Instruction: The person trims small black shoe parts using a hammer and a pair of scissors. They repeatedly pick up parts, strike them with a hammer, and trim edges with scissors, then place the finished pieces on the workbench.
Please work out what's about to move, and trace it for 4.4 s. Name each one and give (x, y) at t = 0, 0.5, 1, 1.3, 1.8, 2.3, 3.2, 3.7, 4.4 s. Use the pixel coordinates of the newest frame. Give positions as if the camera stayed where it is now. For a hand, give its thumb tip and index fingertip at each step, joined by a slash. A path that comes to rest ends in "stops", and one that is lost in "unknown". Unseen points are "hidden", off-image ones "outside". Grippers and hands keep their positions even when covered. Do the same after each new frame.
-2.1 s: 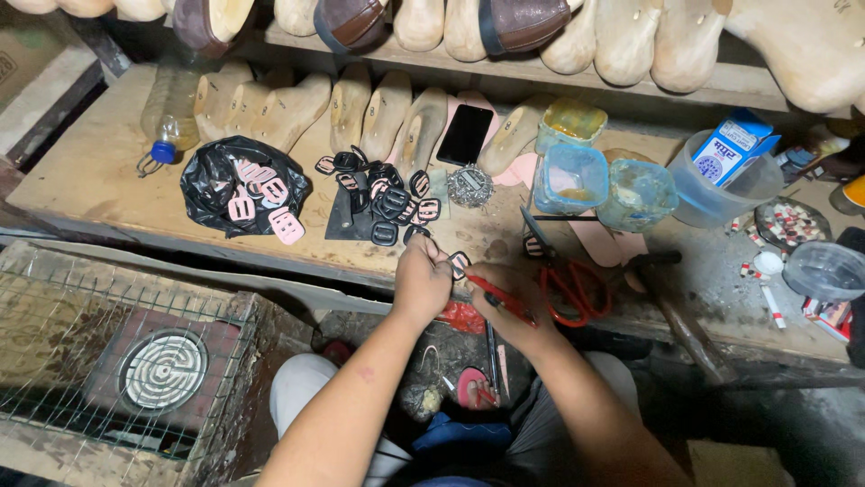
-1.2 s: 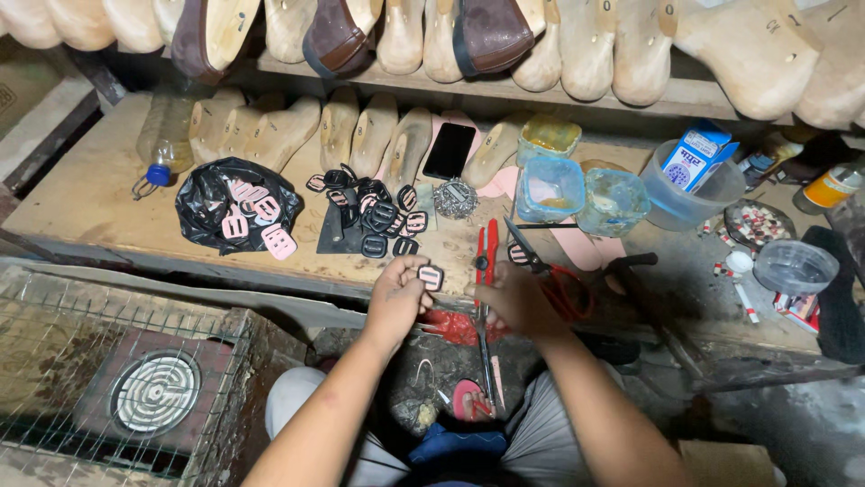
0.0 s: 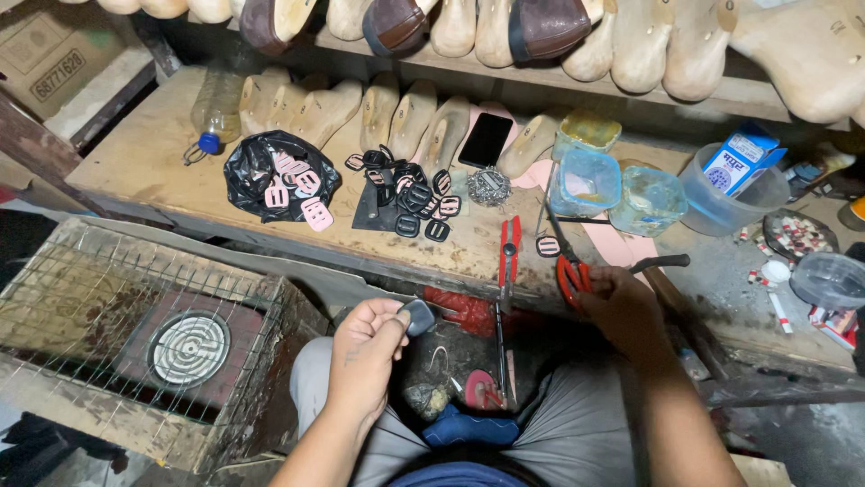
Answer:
red-handled scissors: (569, 264) (511, 341) (498, 384) (497, 383) (492, 386) (491, 393) (500, 390) (507, 387) (498, 393)
left hand: (405, 313)/(405, 307) (414, 308)/(412, 303) (406, 304)/(415, 304) (405, 307)/(412, 309) (410, 315)/(418, 322) (412, 318)/(417, 326) (412, 304)/(423, 309) (417, 304)/(430, 314) (415, 308)/(426, 325)
right hand: (579, 296)/(591, 276) (506, 370)/(500, 355) (503, 402)/(485, 392) (510, 404)/(485, 394) (497, 415)/(491, 405) (496, 423)/(499, 417) (504, 419)/(489, 403) (507, 407)/(499, 405) (499, 419)/(513, 409)

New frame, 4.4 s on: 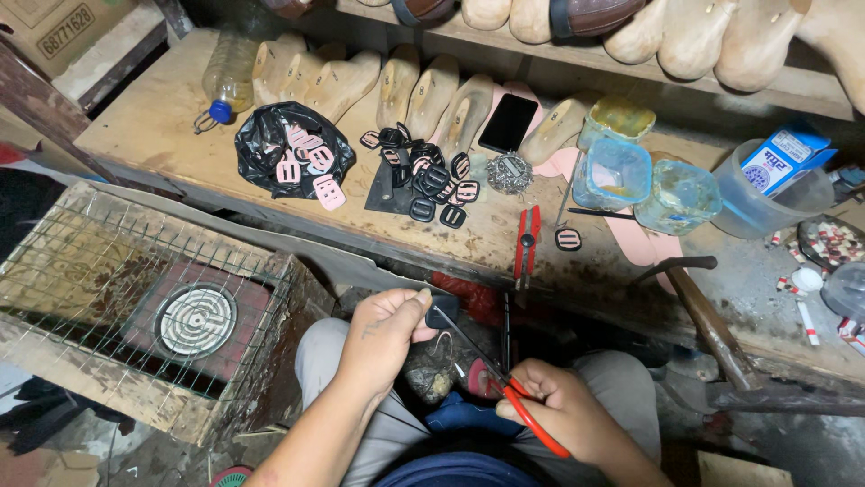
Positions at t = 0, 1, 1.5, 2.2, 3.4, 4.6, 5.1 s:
red-handled scissors: (504, 386) (506, 382) (504, 382) (502, 389) (504, 390) (515, 375) (618, 278)
small black square shoe buckle: (441, 313) (439, 308) (439, 309) (438, 303) (440, 310) (415, 297) (421, 310)
left hand: (425, 295)/(436, 313) (424, 295)/(436, 301) (424, 299)/(437, 303) (419, 295)/(430, 303) (424, 290)/(431, 298) (400, 284)/(414, 293) (420, 314)/(418, 297)
right hand: (503, 411)/(518, 402) (513, 408)/(494, 397) (503, 408)/(503, 400) (504, 413)/(494, 404) (504, 413)/(492, 400) (506, 406)/(531, 388) (624, 301)/(630, 294)

